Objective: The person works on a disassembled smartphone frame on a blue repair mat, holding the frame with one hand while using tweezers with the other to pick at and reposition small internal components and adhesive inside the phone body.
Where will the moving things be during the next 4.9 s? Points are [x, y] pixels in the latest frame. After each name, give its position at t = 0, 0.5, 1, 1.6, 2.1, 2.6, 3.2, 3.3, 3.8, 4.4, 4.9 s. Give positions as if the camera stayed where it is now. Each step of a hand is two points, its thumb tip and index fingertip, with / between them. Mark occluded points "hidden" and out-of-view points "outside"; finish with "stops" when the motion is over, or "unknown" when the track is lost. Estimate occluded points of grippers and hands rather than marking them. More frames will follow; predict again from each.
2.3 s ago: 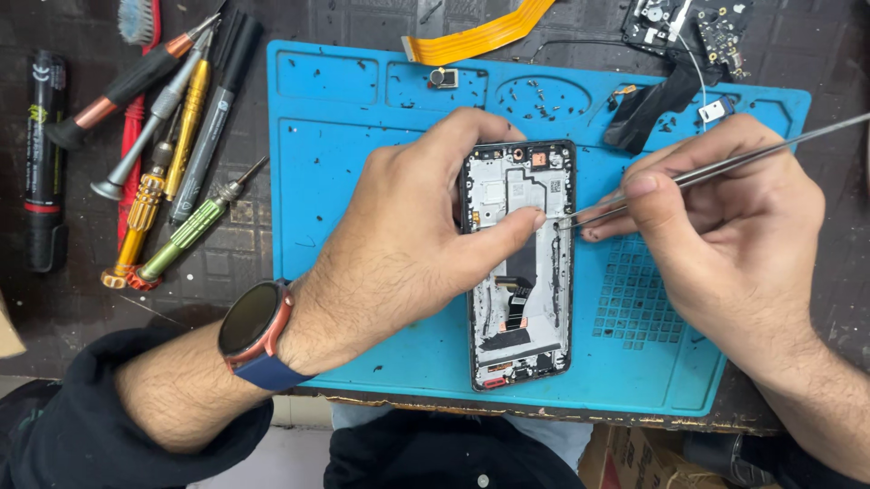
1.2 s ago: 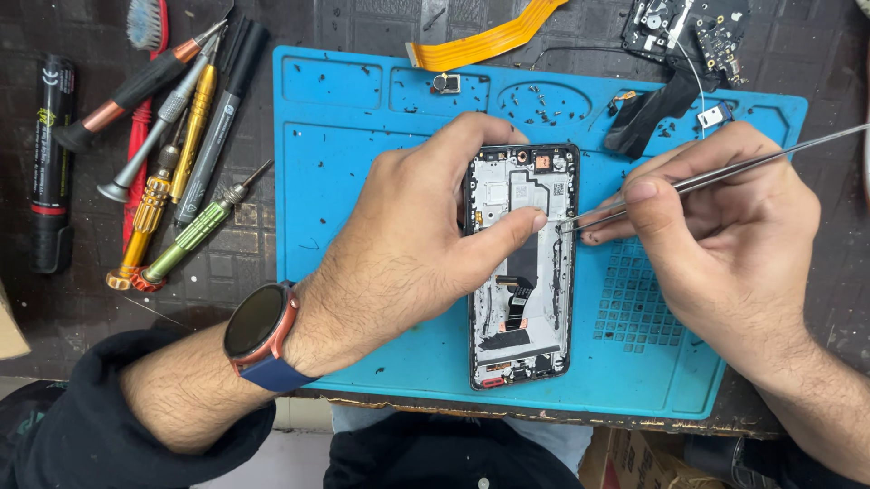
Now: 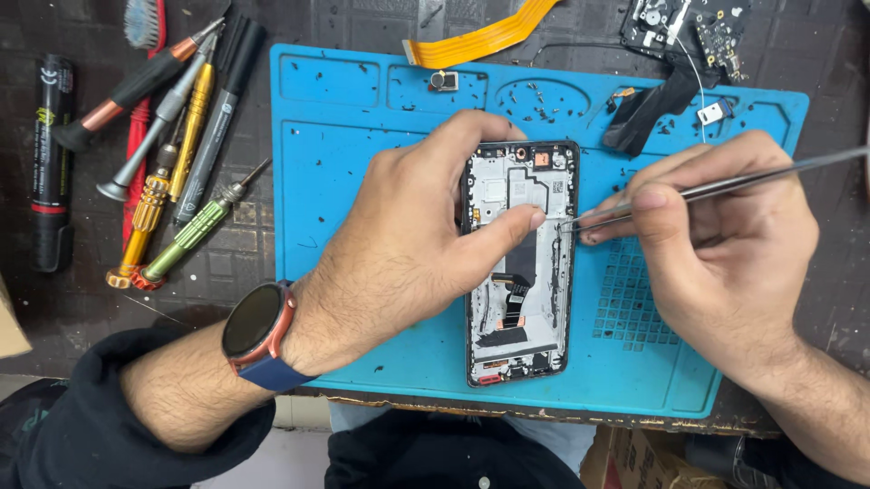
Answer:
right hand: [649, 183]/[679, 175] [644, 183]/[670, 175] [648, 183]/[672, 175] [640, 188]/[662, 180] [639, 188]/[665, 183] [643, 188]/[671, 183] [653, 195]/[676, 183] [645, 190]/[672, 178] [651, 190]/[678, 185] [643, 188]/[672, 180] [645, 186]/[671, 182]

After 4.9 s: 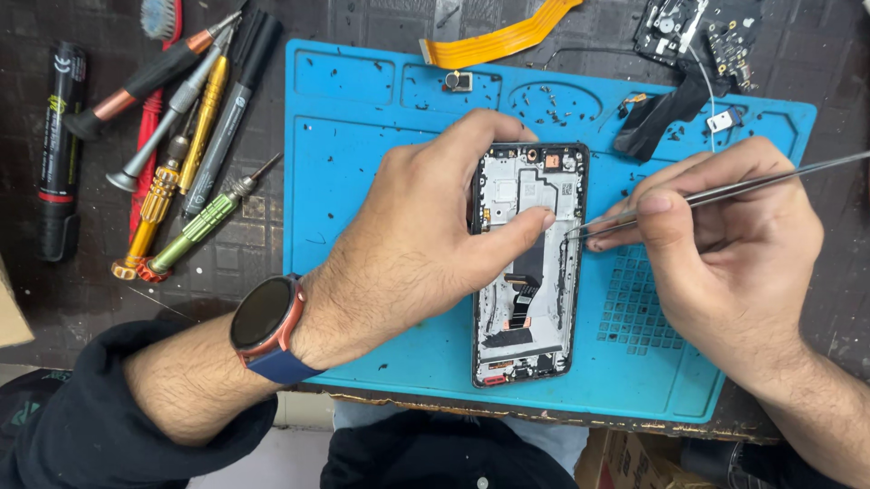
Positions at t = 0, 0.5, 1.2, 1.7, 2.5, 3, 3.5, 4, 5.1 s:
long metal tweezers: [723, 193] [727, 195] [736, 192] [728, 191] [724, 191] [721, 192] [712, 201] [716, 218] [730, 200]
right hand: [655, 190]/[680, 186] [659, 197]/[686, 190] [661, 190]/[690, 183] [648, 194]/[675, 184] [655, 191]/[679, 183] [643, 201]/[665, 198] [645, 201]/[671, 190] [648, 209]/[685, 198] [647, 202]/[674, 195]

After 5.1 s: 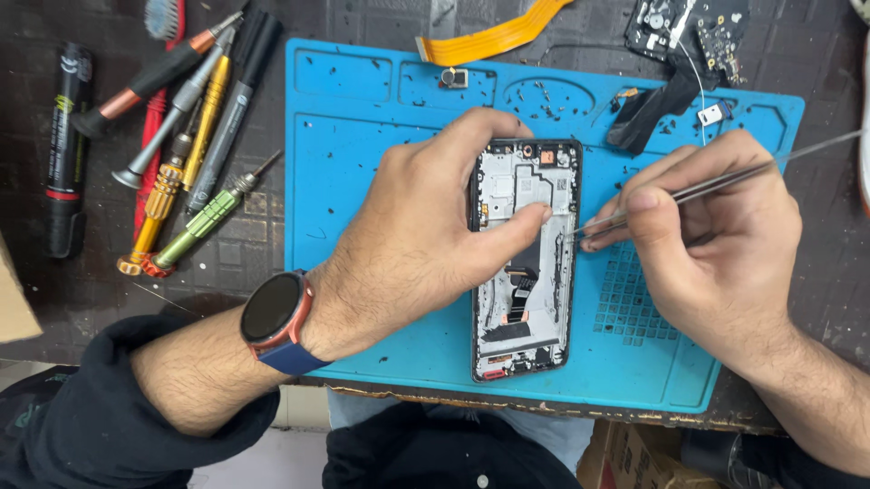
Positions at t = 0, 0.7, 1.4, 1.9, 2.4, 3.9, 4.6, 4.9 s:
right hand: [638, 186]/[664, 179] [645, 193]/[668, 189] [626, 199]/[647, 199] [650, 188]/[672, 181] [641, 187]/[661, 180] [642, 183]/[661, 179] [631, 195]/[647, 198] [640, 188]/[658, 187]

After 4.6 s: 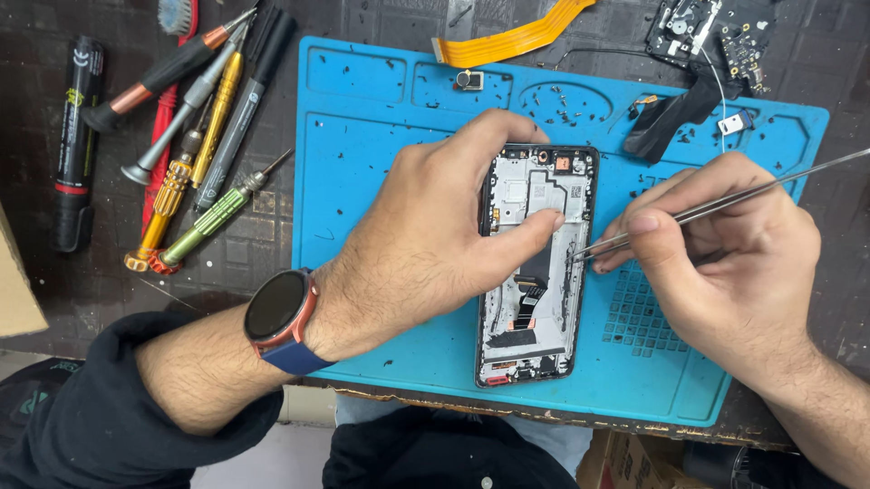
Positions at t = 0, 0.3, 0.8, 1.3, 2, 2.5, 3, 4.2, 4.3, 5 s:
long metal tweezers: [722, 202] [717, 202] [714, 207] [715, 207] [714, 208] [706, 214] [718, 204] [719, 195] [720, 197] [712, 196]
right hand: [640, 212]/[658, 215] [650, 205]/[669, 205] [647, 209]/[664, 209] [634, 214]/[650, 218] [635, 216]/[650, 219] [630, 233]/[641, 230] [639, 243]/[652, 213] [638, 232]/[648, 206] [633, 235]/[645, 209] [641, 226]/[646, 212]

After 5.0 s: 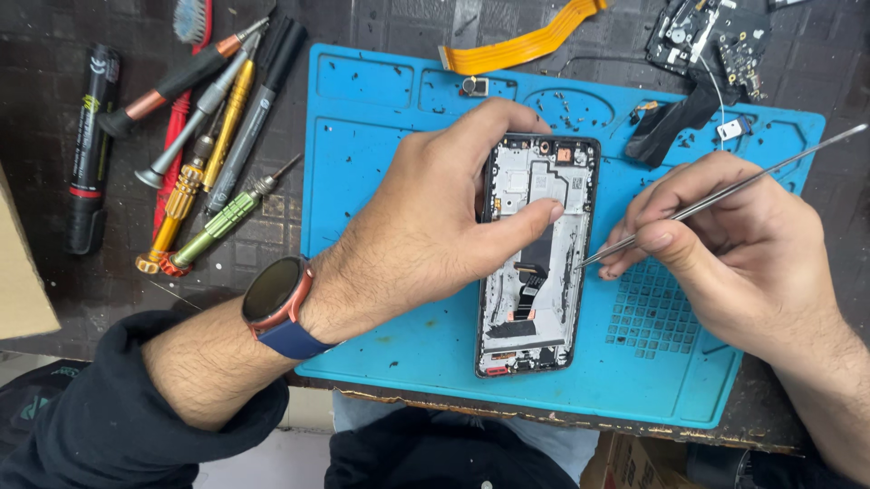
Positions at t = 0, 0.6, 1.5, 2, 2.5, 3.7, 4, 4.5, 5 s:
long metal tweezers: [719, 196] [722, 197] [723, 203] [731, 192] [722, 196] [720, 200] [724, 200] [717, 203] [747, 187]
left hand: [555, 207]/[538, 132] [551, 210]/[535, 136] [554, 211]/[539, 138] [554, 213]/[538, 136] [552, 207]/[538, 135] [546, 210]/[531, 136] [557, 210]/[540, 136] [551, 208]/[536, 133] [556, 213]/[569, 176]
right hand: [650, 226]/[654, 212] [643, 229]/[655, 211] [642, 230]/[648, 225] [655, 225]/[653, 214] [643, 219]/[650, 213] [635, 228]/[638, 221] [635, 231]/[645, 224] [629, 232]/[639, 261] [682, 208]/[686, 196]

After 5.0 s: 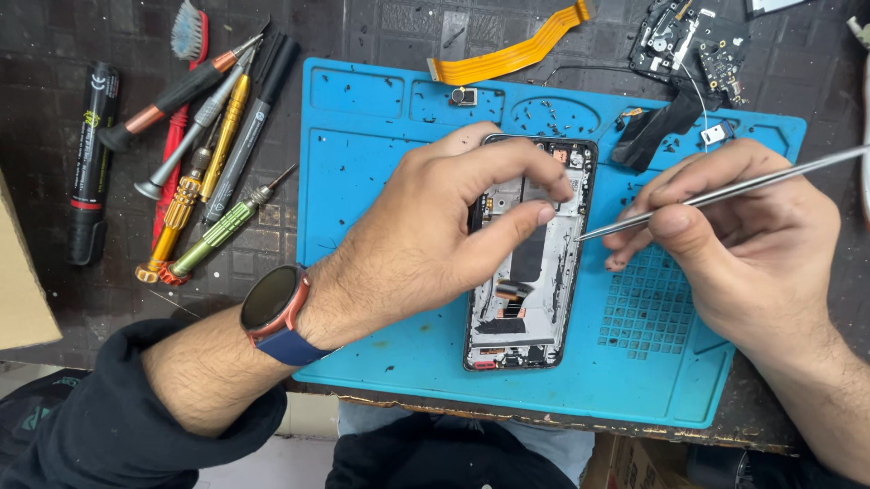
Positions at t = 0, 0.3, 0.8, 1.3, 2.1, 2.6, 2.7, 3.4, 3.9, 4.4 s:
disassembled smartphone frame: [527, 253] [530, 251] [532, 248] [531, 248] [528, 241] [517, 256] [515, 255] [484, 272] [490, 263] [491, 262]
long metal tweezers: [726, 192] [723, 194] [718, 196] [716, 188] [727, 182] [732, 180] [727, 189] [671, 415] [623, 441] [617, 444]
left hand: [542, 220]/[554, 183] [548, 243]/[551, 206] [545, 236]/[543, 213] [537, 225]/[529, 206] [464, 117]/[472, 115] [542, 199]/[496, 122] [540, 192]/[502, 116] [507, 198]/[482, 135] [512, 194]/[488, 133] [511, 193]/[501, 129]
right hand: [664, 213]/[668, 201] [663, 213]/[667, 198] [662, 214]/[664, 193] [678, 204]/[677, 185] [693, 195]/[689, 177] [742, 194]/[721, 171] [746, 197]/[728, 182] [617, 364]/[671, 378] [578, 385]/[642, 417] [571, 386]/[623, 406]

